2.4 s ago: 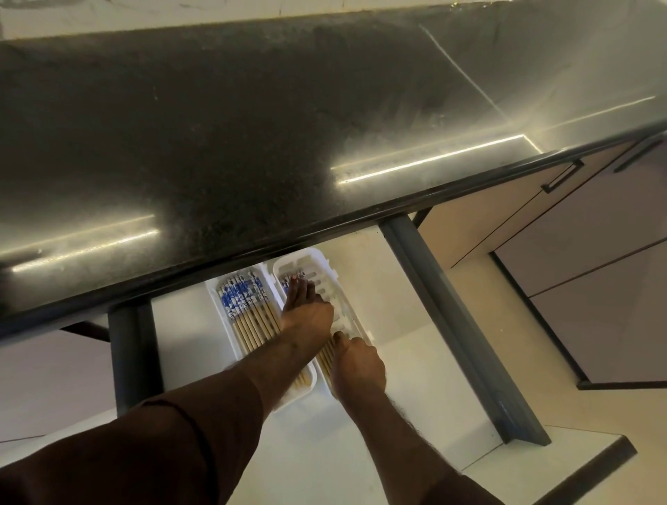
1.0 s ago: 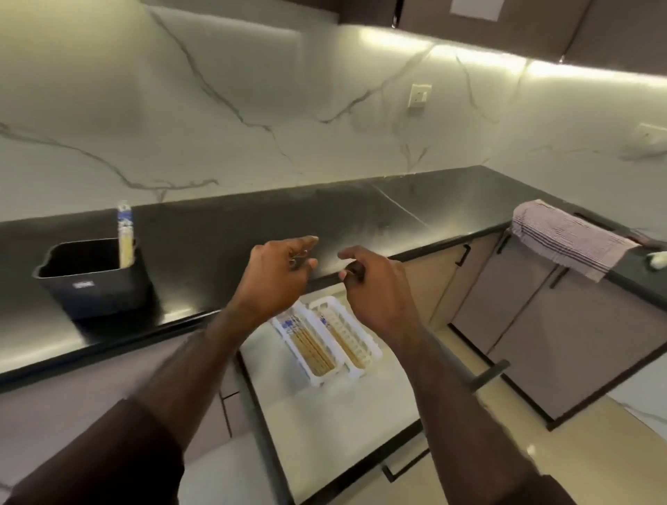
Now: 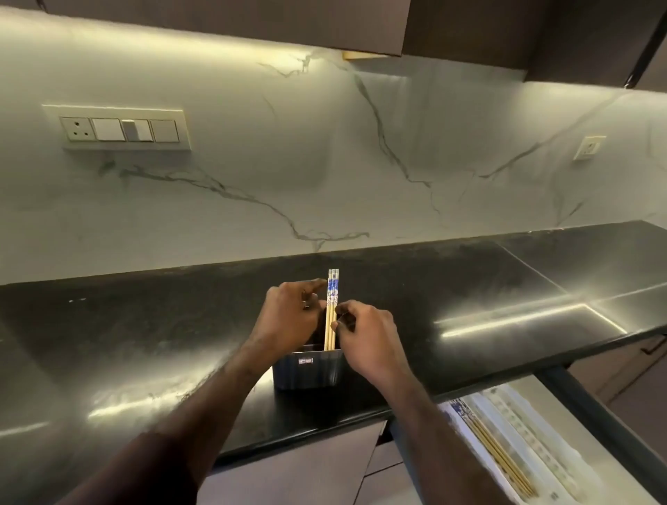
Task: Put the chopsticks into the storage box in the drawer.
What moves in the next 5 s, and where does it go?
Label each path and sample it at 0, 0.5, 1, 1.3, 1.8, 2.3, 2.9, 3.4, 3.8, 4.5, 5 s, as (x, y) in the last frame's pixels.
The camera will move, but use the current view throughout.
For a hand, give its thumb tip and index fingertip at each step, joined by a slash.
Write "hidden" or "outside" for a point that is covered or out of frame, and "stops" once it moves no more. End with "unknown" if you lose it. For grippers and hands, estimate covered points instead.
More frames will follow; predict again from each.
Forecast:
bunch of wooden chopsticks with blue-patterned tops: (331, 312) (331, 312) (326, 314) (320, 281) (337, 260) (535, 361) outside outside (604, 460) (547, 438) (538, 444)
left hand: (320, 300)/(323, 276) (330, 287)/(321, 261) (335, 285)/(333, 278) (327, 242)/(324, 233) (344, 202)/(345, 188) (576, 292)/(550, 267) outside outside/(663, 387) (576, 419)/(570, 417) (542, 428)/(535, 420) (529, 439)/(521, 412)
right hand: (333, 323)/(332, 307) (334, 308)/(334, 299) (333, 305)/(328, 300) (320, 299)/(326, 291) (341, 321)/(331, 318) (532, 440)/(515, 437) outside outside outside (564, 464)/(571, 466) (558, 464)/(560, 462)

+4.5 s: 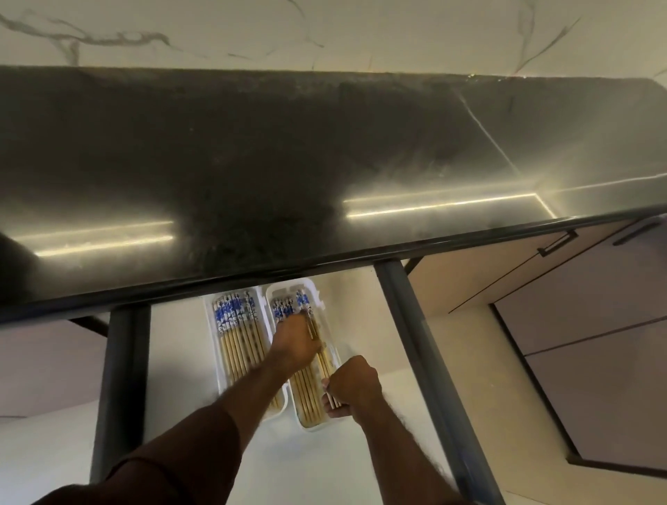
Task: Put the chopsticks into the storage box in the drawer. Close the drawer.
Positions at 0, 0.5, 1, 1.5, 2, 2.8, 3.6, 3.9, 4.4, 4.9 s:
bunch of wooden chopsticks with blue-patterned tops: (320, 351) (315, 354) (309, 363) (307, 363) (308, 365) (309, 373) stops
kitchen drawer with black handle: (287, 416) (287, 416) (287, 416) (287, 416) (287, 416) (287, 416) (298, 399) (300, 398) (299, 391) (285, 349)
left hand: (319, 339)/(318, 329) (307, 348)/(318, 315) (315, 351)/(315, 334) (326, 355)/(316, 317) (326, 350)/(318, 316) (285, 487)/(257, 417) outside outside outside outside
right hand: (321, 382)/(329, 385) (318, 380)/(331, 375) (304, 383)/(319, 372) (308, 387)/(323, 375) (311, 389)/(326, 371) outside/(349, 455) outside outside outside outside/(316, 500)

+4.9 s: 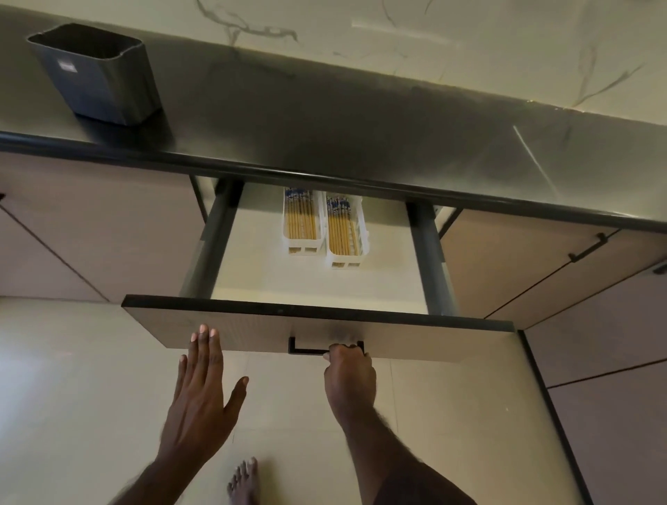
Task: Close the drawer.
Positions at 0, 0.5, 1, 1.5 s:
kitchen drawer with black handle: (321, 281) (326, 261) (324, 244) (322, 246)
left hand: (246, 377)/(213, 333) (245, 286)/(219, 254) (260, 241)/(239, 212) (271, 233)/(248, 207)
right hand: (326, 358)/(329, 349) (328, 279)/(330, 278) (332, 242)/(332, 239) (334, 231)/(333, 221)

